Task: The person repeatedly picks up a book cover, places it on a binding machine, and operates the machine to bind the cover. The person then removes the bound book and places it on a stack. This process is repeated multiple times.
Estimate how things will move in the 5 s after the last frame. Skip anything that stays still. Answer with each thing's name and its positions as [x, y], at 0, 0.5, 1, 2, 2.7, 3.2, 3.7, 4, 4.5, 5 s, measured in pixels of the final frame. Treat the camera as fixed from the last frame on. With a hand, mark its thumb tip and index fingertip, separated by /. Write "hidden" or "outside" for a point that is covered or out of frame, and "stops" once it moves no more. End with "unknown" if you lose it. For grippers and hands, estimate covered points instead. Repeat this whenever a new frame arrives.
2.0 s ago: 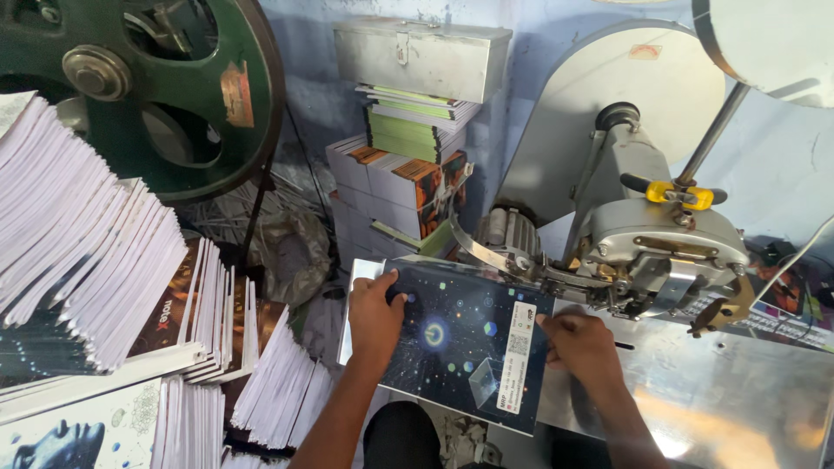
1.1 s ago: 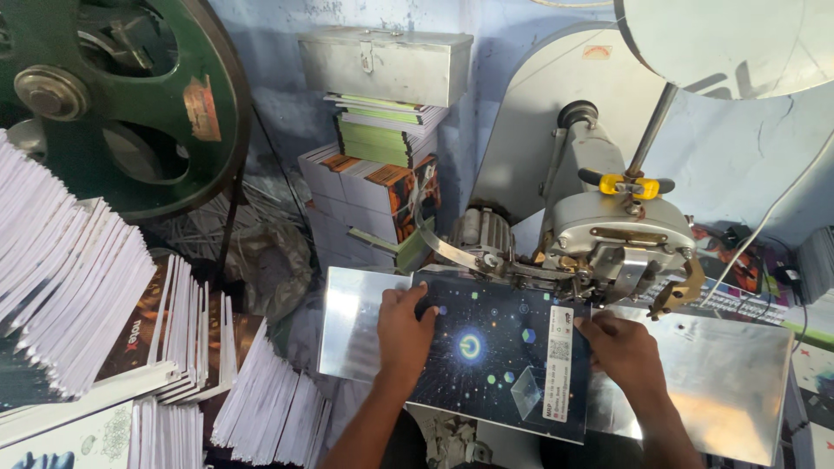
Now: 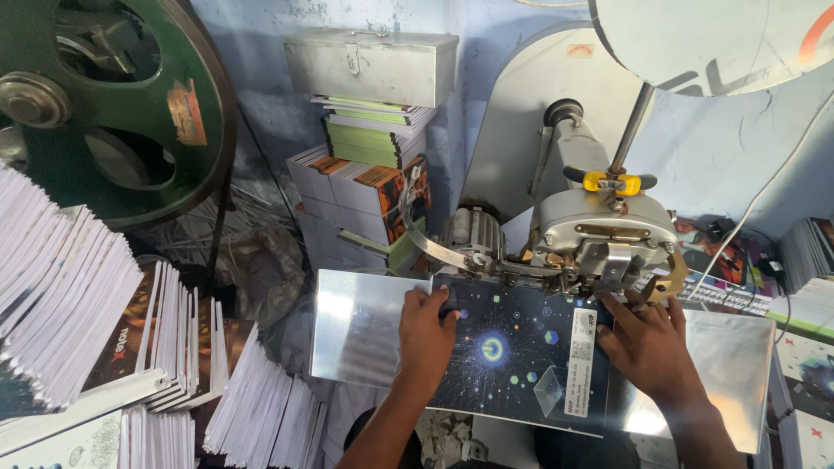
dark blue and white illustrated notebook: [517, 354] [521, 356] [526, 357] [570, 365] [579, 367] [581, 367] [601, 370] [606, 373] [622, 375] [637, 378]
left hand: [456, 316]/[446, 290] [459, 318]/[449, 291] [464, 318]/[454, 291] [502, 329]/[494, 299] [511, 332]/[504, 301] [512, 334]/[505, 301] [523, 337]/[524, 305] [529, 339]/[528, 308] [543, 346]/[543, 309] [558, 349]/[556, 313]
right hand: [601, 334]/[603, 291] [602, 334]/[606, 289] [600, 330]/[608, 293] [581, 333]/[605, 294] [590, 335]/[620, 298] [591, 334]/[622, 297] [573, 329]/[598, 287] [567, 331]/[596, 297] [582, 333]/[609, 298] [595, 338]/[626, 308]

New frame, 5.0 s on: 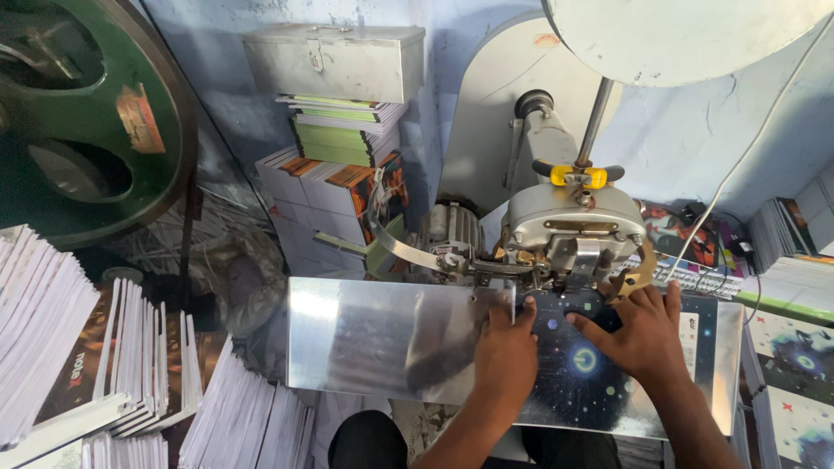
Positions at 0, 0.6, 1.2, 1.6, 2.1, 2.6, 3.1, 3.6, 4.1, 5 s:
dark blue and white illustrated notebook: [612, 362] [617, 364] [621, 363] [623, 364] [651, 368] [719, 364] [820, 354] outside [764, 366] [725, 378]
left hand: [535, 338]/[532, 302] [536, 339]/[536, 299] [539, 339]/[538, 300] [544, 347]/[542, 301] [568, 385]/[563, 326] [613, 400]/[604, 354] [672, 420]/[664, 372] [757, 417]/[724, 368] [731, 357]/[735, 368] [649, 342]/[662, 362]
right hand: [571, 324]/[601, 292] [576, 324]/[605, 288] [578, 324]/[609, 287] [625, 343]/[623, 310] [653, 344]/[645, 289] [715, 341]/[718, 298] outside outside [719, 406]/[740, 357] [772, 435]/[832, 423]

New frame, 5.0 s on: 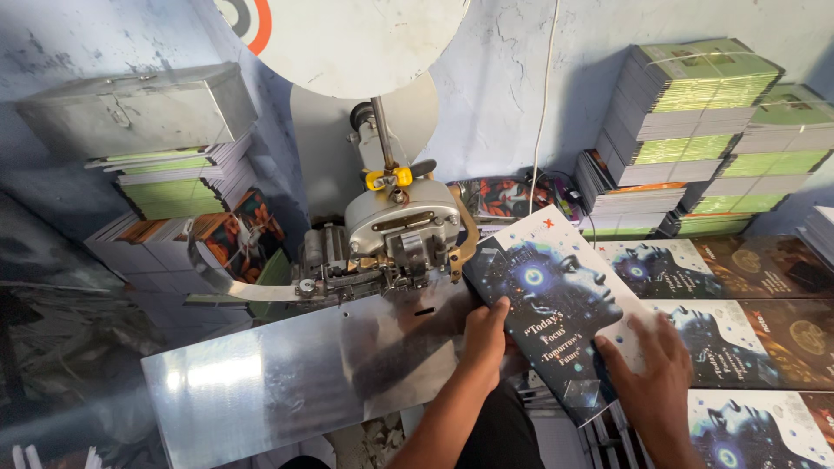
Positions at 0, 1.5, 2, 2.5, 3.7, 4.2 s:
dark blue and white illustrated notebook: [563, 310] [655, 293] [659, 309] [608, 298] hidden hidden
left hand: [503, 300]/[519, 313] [487, 287]/[499, 306] [488, 288]/[499, 307] [488, 290]/[499, 309] [488, 291]/[500, 310] [503, 313]/[501, 310]
right hand: [603, 343]/[636, 318] [692, 372]/[691, 355] [688, 370]/[686, 367] [617, 343]/[617, 339] [631, 303]/[631, 318] [558, 280]/[566, 253]

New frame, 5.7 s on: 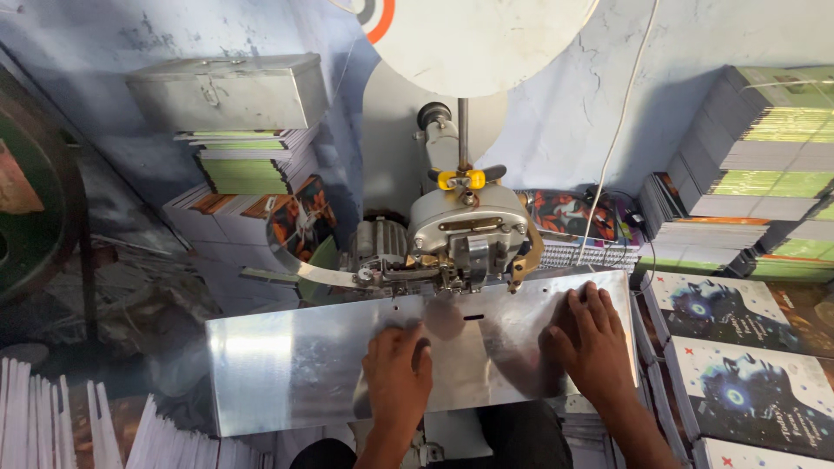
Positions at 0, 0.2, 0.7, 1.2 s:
left hand: [427, 353]/[419, 326] [410, 354]/[401, 327] [386, 364]/[367, 331] [371, 371]/[361, 339]
right hand: [554, 332]/[573, 293] [553, 331]/[569, 295] [485, 351]/[490, 320] [413, 345]/[403, 317]

